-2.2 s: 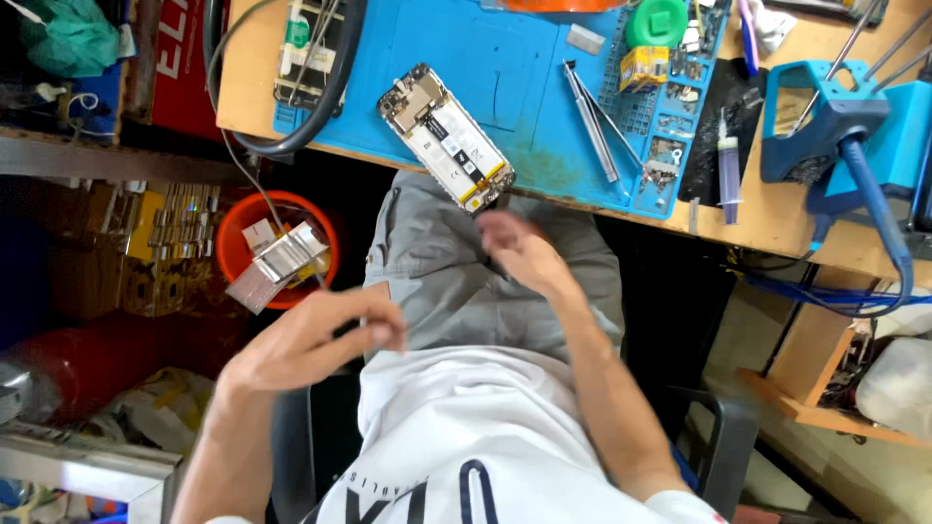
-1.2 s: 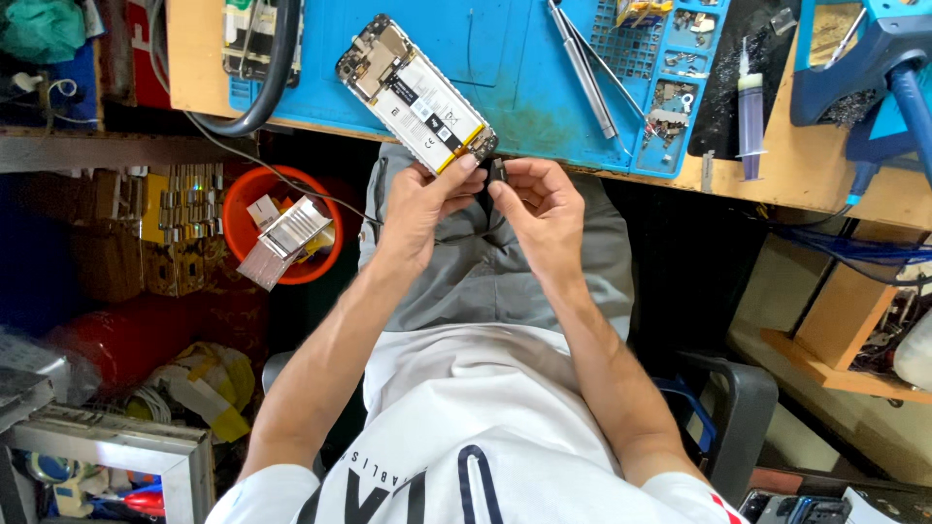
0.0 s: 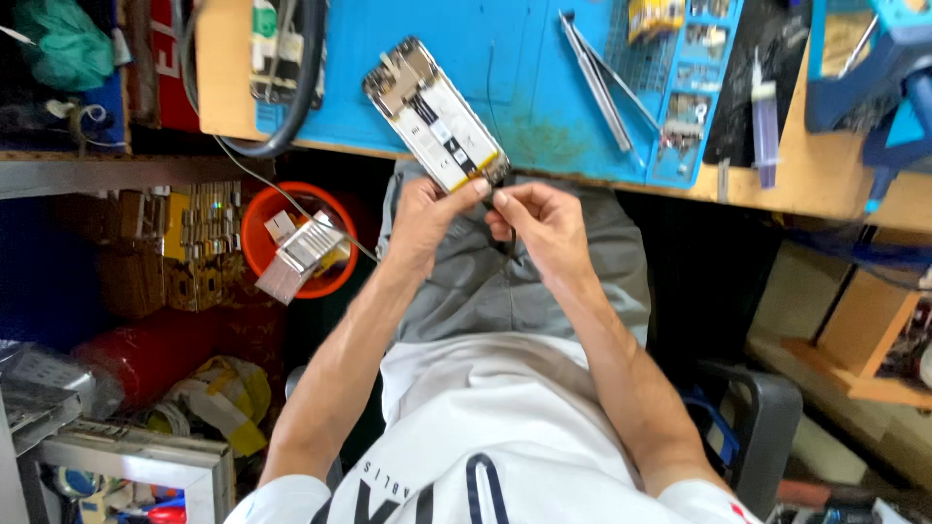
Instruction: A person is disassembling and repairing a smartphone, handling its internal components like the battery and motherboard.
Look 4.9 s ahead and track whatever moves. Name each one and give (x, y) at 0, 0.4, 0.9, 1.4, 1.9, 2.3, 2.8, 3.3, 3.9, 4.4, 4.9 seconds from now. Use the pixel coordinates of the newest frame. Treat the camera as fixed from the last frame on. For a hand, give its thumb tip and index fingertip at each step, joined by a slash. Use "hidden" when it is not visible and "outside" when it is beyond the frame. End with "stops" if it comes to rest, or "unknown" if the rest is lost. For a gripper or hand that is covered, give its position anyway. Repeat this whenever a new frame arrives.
dark charging cable: (368, 253) (365, 266) (353, 241) (339, 257) stops
left hand: (493, 177)/(486, 179) (480, 187)/(474, 178) (457, 183)/(455, 174) (412, 180)/(421, 162) (410, 153)/(418, 161) (409, 154)/(409, 164) (374, 220)/(349, 194) unknown
right hand: (498, 198)/(495, 198) (503, 210)/(500, 202) (459, 188)/(463, 169) (461, 224)/(479, 216) (407, 27)/(394, 7) (408, 42)/(390, 23) (410, 47)/(392, 28) (410, 46)/(402, 38) (412, 45)/(407, 34) (409, 44)/(404, 31) (404, 43)/(401, 33)

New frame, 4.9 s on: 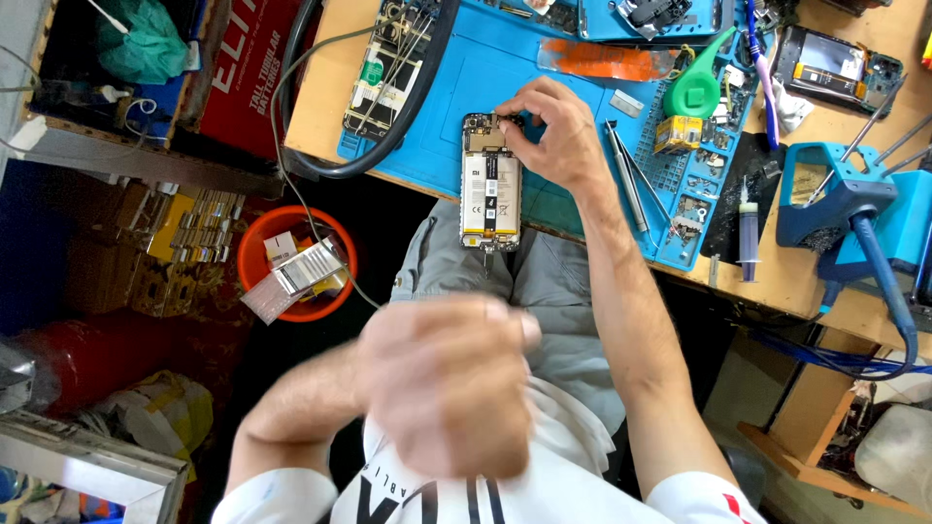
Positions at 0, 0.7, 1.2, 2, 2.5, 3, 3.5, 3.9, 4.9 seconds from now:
left hand: (537, 412)/(509, 448) (462, 225)/(478, 230) (478, 239)/(487, 225) stops

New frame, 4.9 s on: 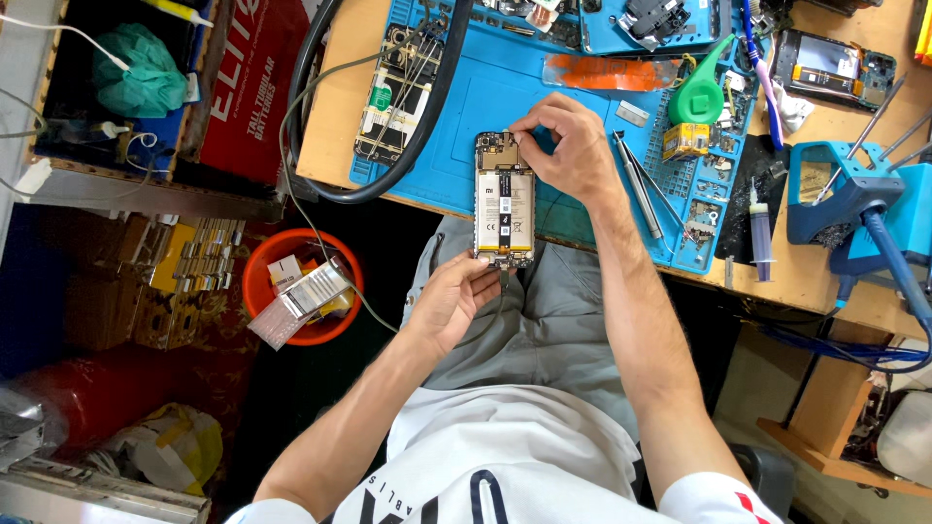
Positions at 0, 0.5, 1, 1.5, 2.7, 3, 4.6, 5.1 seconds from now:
left hand: (486, 260)/(494, 243) (485, 261)/(494, 244) (500, 270)/(500, 245) (488, 263)/(495, 243) (499, 265)/(512, 252) stops

